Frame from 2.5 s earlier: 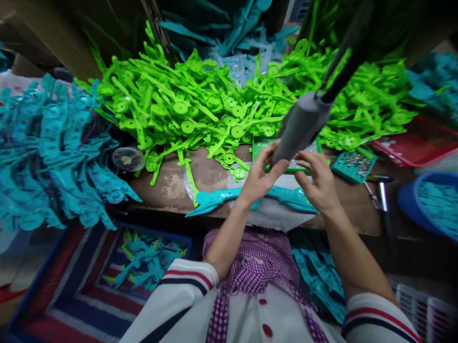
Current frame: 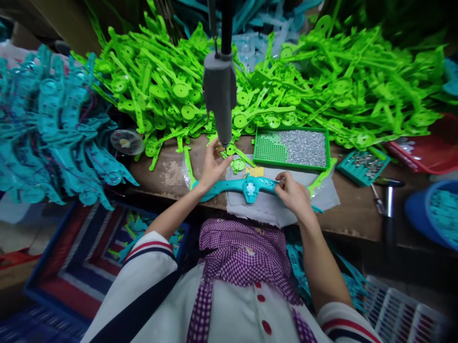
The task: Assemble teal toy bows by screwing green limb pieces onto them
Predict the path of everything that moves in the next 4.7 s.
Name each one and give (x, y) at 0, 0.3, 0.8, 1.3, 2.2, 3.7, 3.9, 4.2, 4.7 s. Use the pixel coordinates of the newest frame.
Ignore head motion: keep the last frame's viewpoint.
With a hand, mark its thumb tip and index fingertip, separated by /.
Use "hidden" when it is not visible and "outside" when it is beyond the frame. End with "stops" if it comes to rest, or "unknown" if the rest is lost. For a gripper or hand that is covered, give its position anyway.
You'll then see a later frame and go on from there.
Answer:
teal toy bow with green limbs: (250, 188) (251, 188) (256, 191) (253, 193) (254, 191) (263, 186) stops
left hand: (234, 157)/(222, 139) (199, 178)/(189, 166) (195, 199)/(185, 184) (188, 191)/(191, 186) (175, 184)/(187, 187) (182, 168)/(184, 173) (181, 174)/(175, 176) (324, 218)/(312, 209) (337, 201)/(323, 198)
right hand: (277, 185)/(276, 180) (274, 189)/(276, 184) (213, 199)/(212, 202) (210, 202)/(209, 208) (209, 199)/(212, 212) (364, 173)/(362, 175) unknown

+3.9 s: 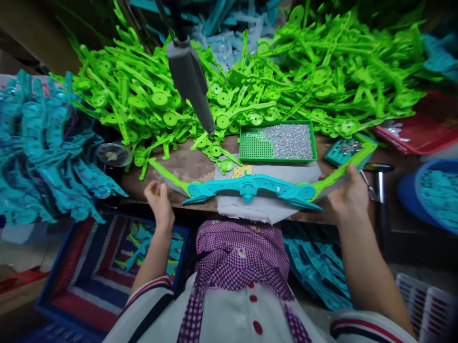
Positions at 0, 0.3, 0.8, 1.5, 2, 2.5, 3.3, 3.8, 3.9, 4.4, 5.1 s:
teal toy bow with green limbs: (248, 185) (247, 184) (249, 182) (253, 191) (253, 192) (257, 194) (239, 193) (240, 201) stops
small mallet with black grip: (381, 193) (381, 193) (381, 193) (381, 193) (381, 193) (381, 193) (381, 193) (383, 188) (380, 186) (309, 214) (356, 220)
left hand: (168, 182)/(162, 185) (309, 211)/(300, 203) (321, 194)/(310, 192) (244, 211)/(244, 193) (236, 197)/(236, 187) (236, 198)/(236, 188) (229, 205)/(241, 189) (230, 212)/(243, 195) (232, 213)/(244, 195) (237, 216)/(245, 197) (236, 215)/(245, 198)

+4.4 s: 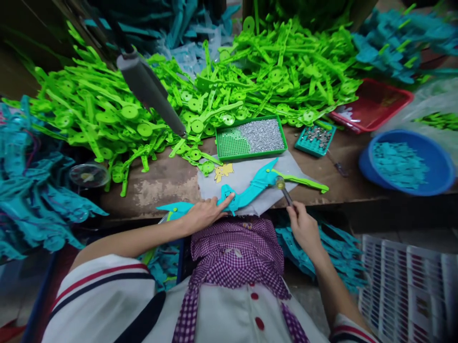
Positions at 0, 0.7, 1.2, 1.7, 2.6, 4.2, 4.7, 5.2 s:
teal toy bow with green limbs: (228, 198) (229, 199) (226, 199) (245, 182) (231, 190) (247, 177) (241, 171) (244, 170)
small mallet with black grip: (289, 200) (327, 198) (320, 204) (264, 206) (210, 194) hidden (341, 190) (330, 184)
left hand: (225, 214)/(230, 195) (224, 213)/(230, 196) (223, 212)/(230, 194) (219, 200)/(220, 184) (167, 211)/(164, 215) (163, 204)/(163, 200) (151, 197)/(155, 198) (150, 202)/(155, 204)
right hand: (293, 209)/(293, 209) (308, 202)/(308, 209) (323, 209)/(323, 222) (265, 211)/(268, 218) (211, 202)/(220, 204) unknown

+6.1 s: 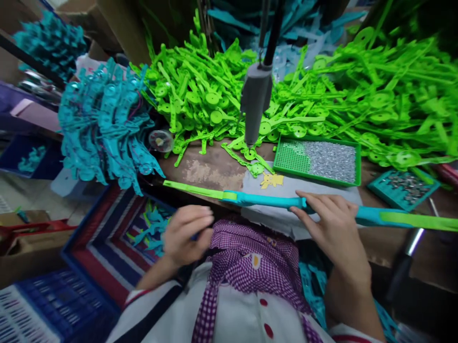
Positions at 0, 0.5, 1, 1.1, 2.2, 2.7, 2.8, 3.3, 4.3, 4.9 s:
teal toy bow with green limbs: (302, 203) (290, 192) (282, 185) (280, 183) (284, 184) (286, 181) (285, 182) (290, 185) (219, 200) (114, 236)
left hand: (213, 219)/(213, 205) (261, 198)/(272, 182) (257, 189)/(255, 189) (257, 187)/(256, 186) (231, 173)/(234, 167) (213, 164)/(212, 152) (212, 164)/(212, 152) (212, 169)/(208, 160) (227, 243)/(234, 204) (170, 239)/(154, 236)
right hand: (293, 208)/(294, 191) (325, 209)/(326, 192) (349, 216)/(347, 203) (347, 212)/(346, 201) (278, 188)/(274, 178) (278, 182)/(276, 178) (277, 182)/(275, 178) (425, 230)/(437, 214) (292, 246)/(286, 239) (232, 246)/(219, 242)

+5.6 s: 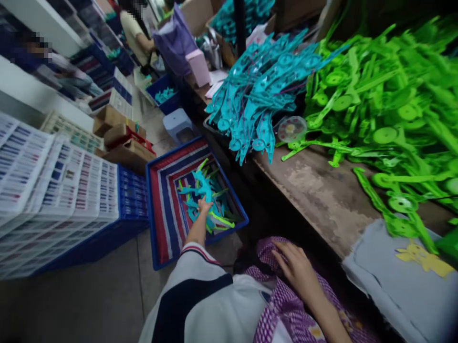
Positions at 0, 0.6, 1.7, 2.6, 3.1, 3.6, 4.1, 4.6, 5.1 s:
teal toy bow with green limbs: (228, 203) (218, 203) (218, 203) (218, 203) (218, 203) (218, 203) (218, 203) hidden hidden
teal bow half-shell with wires: hidden (242, 84) (234, 69) (221, 103) (207, 142) (320, 212) (447, 327) outside outside
right hand: (275, 250)/(270, 240) (282, 247)/(275, 241) (314, 264)/(303, 255) (357, 249)/(338, 236) (341, 212)/(320, 200) outside unknown

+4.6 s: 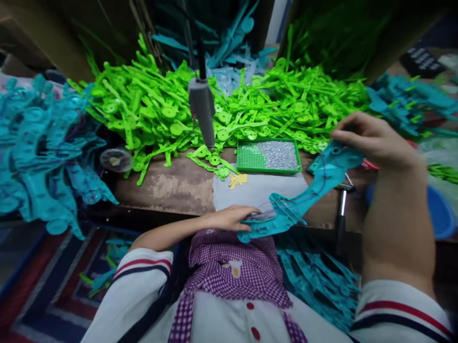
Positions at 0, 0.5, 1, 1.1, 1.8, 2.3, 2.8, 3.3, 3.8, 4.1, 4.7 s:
teal bow half-shell with wires: (288, 210) (273, 146) (271, 149) (272, 148) (268, 149) (266, 144) (328, 136) (266, 140) (265, 146) stops
small metal component: hidden hidden hidden hidden (273, 172) (270, 182) (269, 185) (269, 188) (269, 190) (269, 170) (280, 191)
left hand: (253, 233)/(262, 216) (260, 181)/(262, 174) (259, 181)/(260, 173) (259, 181)/(260, 173) (259, 179)/(258, 172) (259, 178)/(257, 170) (252, 177)/(260, 173) (254, 174)/(254, 167) stops
right hand: (331, 132)/(330, 131) (337, 172)/(338, 175) (333, 175)/(330, 176) (333, 172)/(331, 175) (270, 172)/(268, 170) (272, 178)/(271, 178) (269, 163)/(263, 170) (272, 191)/(266, 183) (270, 192)/(270, 193) (267, 174)/(265, 172) (285, 193)/(284, 192)

